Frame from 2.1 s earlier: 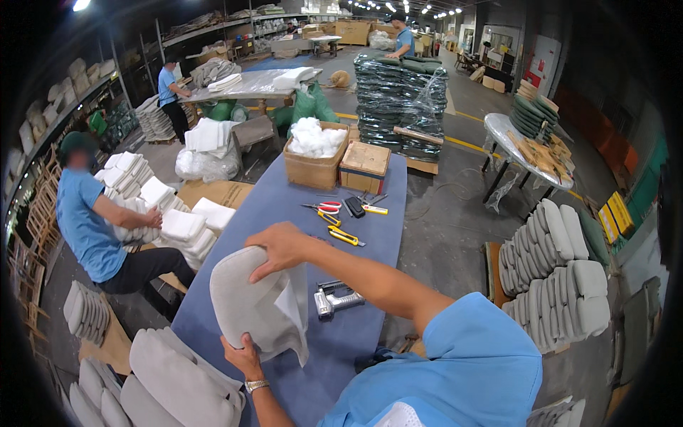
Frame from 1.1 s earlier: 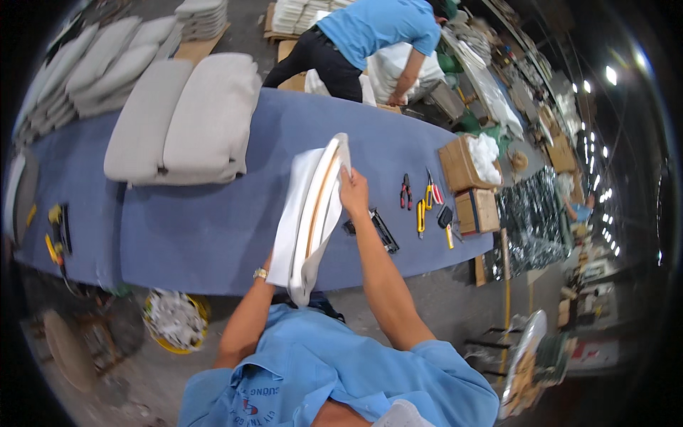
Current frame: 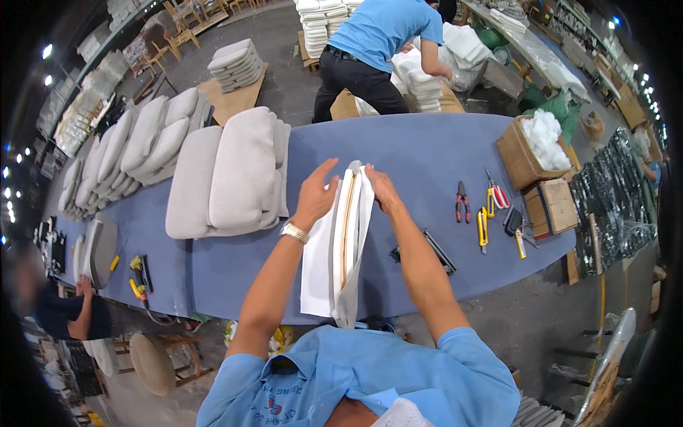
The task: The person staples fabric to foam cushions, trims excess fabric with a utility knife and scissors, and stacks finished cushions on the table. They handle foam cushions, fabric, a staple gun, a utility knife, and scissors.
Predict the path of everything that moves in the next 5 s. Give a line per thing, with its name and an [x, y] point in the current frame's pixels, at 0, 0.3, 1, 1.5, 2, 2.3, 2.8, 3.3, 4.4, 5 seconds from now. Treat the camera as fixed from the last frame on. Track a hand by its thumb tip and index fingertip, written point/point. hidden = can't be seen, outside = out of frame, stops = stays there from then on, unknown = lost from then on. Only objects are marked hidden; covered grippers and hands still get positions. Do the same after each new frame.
grey fabric-covered foam cushion: [344, 240] [335, 240] [347, 215] [344, 209] [352, 205] [354, 200] [358, 200] [356, 199] [356, 188] [363, 236]
silver pneumatic staple gun: [429, 253] [429, 253] [429, 253] [429, 253] [429, 253] [427, 269] [423, 197] [402, 194] [394, 200] [439, 209]
left hand: [335, 179]/[334, 162] [349, 174]/[355, 160] [347, 174]/[354, 173] [338, 162]/[347, 160] [367, 174]/[371, 162] [371, 177]/[371, 160] [373, 185]/[373, 163] [369, 191]/[372, 160] [372, 188]/[370, 161] [370, 176]/[362, 160]
right hand: [367, 164]/[356, 179] [358, 164]/[353, 180] [348, 189]/[356, 201] [347, 195]/[357, 206] [388, 226]/[392, 230] [421, 289]/[431, 261] [404, 204]/[401, 172] [388, 190]/[383, 167] [383, 185]/[380, 162] [414, 211]/[423, 194]

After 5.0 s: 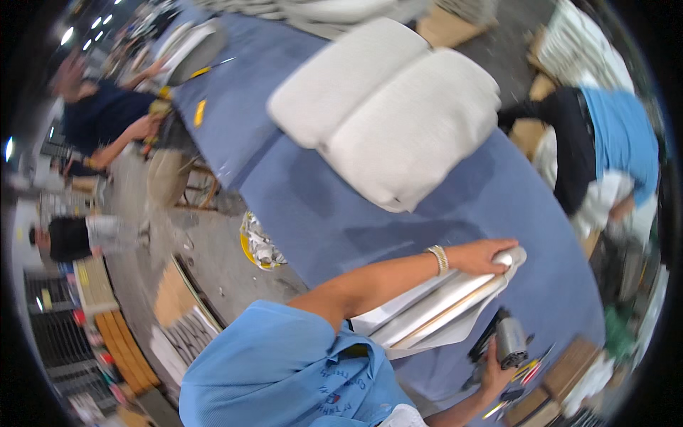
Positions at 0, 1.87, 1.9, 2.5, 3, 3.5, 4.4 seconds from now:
grey fabric-covered foam cushion: [440, 304] [422, 339] [421, 339] [413, 334] [417, 342] [420, 328] [431, 366]
silver pneumatic staple gun: [504, 339] [466, 350] stops
left hand: [504, 271]/[514, 240] [387, 359]/[367, 340] [387, 358]/[366, 339] [371, 347]/[354, 330] [381, 355]/[367, 341] [389, 349]/[375, 330] [398, 371]/[415, 337]
right hand: [490, 339]/[511, 329] [426, 357]/[436, 344] [426, 362]/[437, 348] [372, 364]/[374, 361] [385, 357]/[390, 354] [395, 343]/[403, 345] [455, 369]/[461, 359]

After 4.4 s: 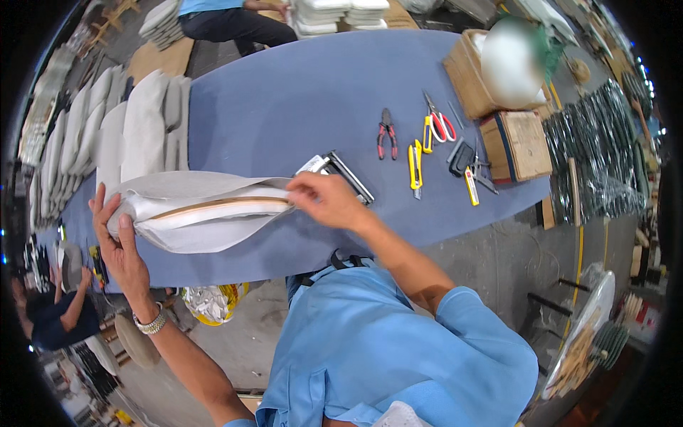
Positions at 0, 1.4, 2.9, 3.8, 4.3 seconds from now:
grey fabric-covered foam cushion: [203, 208] [178, 185] [178, 206] [175, 210] [176, 215]
red and white scissors: [439, 121] [243, 203] [218, 219] [214, 231] [212, 227]
left hand: [122, 215]/[116, 193] [166, 186]/[122, 170] [168, 219]/[164, 226] [161, 228]/[155, 231] [166, 238]/[163, 239]
right hand: [293, 199]/[292, 190] [254, 239]/[234, 203] [226, 240]/[227, 206] [217, 248]/[232, 228] [222, 245]/[226, 224]

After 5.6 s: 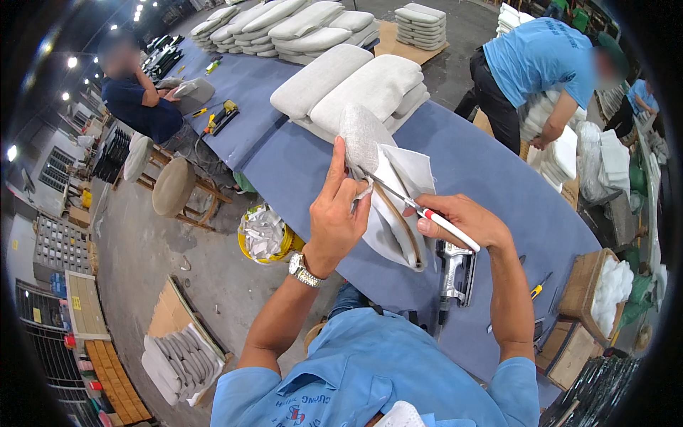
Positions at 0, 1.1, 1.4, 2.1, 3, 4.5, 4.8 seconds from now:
grey fabric-covered foam cushion: [386, 187] [391, 180] [399, 177] [406, 184] [420, 183] [398, 198] [365, 200]
red and white scissors: [423, 211] [404, 217] [412, 217] [423, 218] [431, 228] [480, 252] [512, 264]
left hand: [364, 190]/[360, 189] [368, 182]/[358, 185] [372, 182]/[362, 183] [381, 187]/[367, 188] [370, 168]/[392, 133] [343, 190]/[348, 155] [310, 219]/[307, 190]
right hand: [415, 225]/[413, 219] [383, 227]/[387, 213] [396, 228]/[395, 213] [402, 228]/[407, 212] [407, 236]/[422, 209] [467, 256]/[478, 240] [508, 273]/[520, 258]

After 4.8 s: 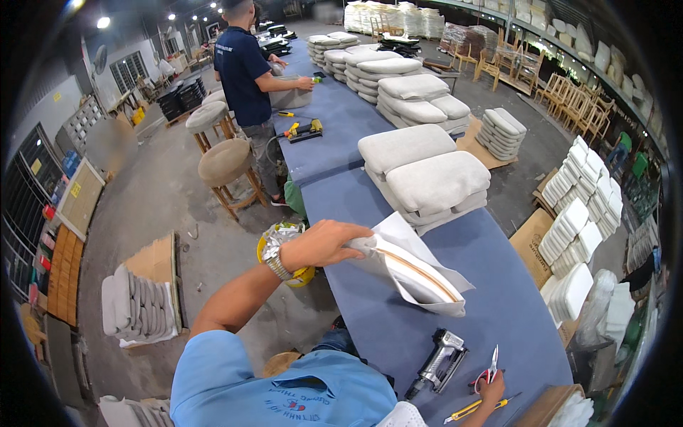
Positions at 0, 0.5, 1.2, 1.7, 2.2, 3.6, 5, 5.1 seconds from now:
grey fabric-covered foam cushion: [411, 267] [383, 283] [416, 268] [415, 275] [410, 288] [442, 293] [429, 297] [426, 300]
silver pneumatic staple gun: [439, 362] [439, 362] [439, 362] [439, 362] [439, 362] [439, 362] [432, 369] [421, 363]
left hand: [360, 260]/[369, 235] [329, 300]/[329, 276] [377, 279]/[381, 259] [366, 291]/[372, 272] [350, 299]/[363, 280] [367, 284]/[385, 276] [365, 301]/[383, 287] [364, 304]/[383, 290]
right hand: [483, 381]/[498, 371] [351, 306]/[354, 284] [394, 291]/[394, 283] [368, 290]/[375, 288] [359, 291]/[367, 293] [381, 277]/[381, 289] [434, 374]/[444, 374] [416, 370]/[427, 369]

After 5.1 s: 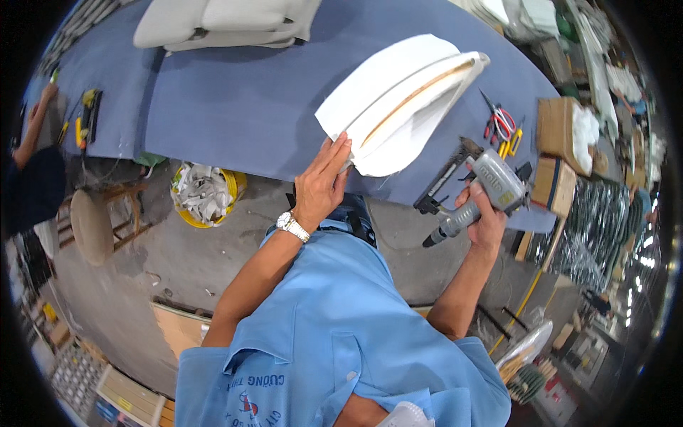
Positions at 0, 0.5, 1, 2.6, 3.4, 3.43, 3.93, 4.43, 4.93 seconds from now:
grey fabric-covered foam cushion: [403, 105] [404, 111] [401, 104] [405, 97] [396, 102] [396, 102] [394, 101] [372, 68] [317, 65]
silver pneumatic staple gun: [478, 187] [398, 187] [379, 189] [377, 185] [367, 193] [368, 192] [365, 196] [417, 182] [423, 140]
left hand: [343, 168]/[350, 140] [348, 171]/[359, 143] [340, 169]/[351, 137] [338, 164]/[346, 135] [330, 174]/[336, 139] [330, 174]/[334, 139] [329, 174]/[330, 139] [290, 107]/[285, 90] [274, 121]/[271, 127]
right hand: [467, 187]/[470, 174] [384, 204]/[392, 181] [371, 205]/[380, 176] [370, 205]/[380, 180] [361, 208]/[366, 184] [361, 209]/[367, 185] [358, 213]/[361, 182] [406, 181]/[415, 164] [439, 148]/[446, 135]

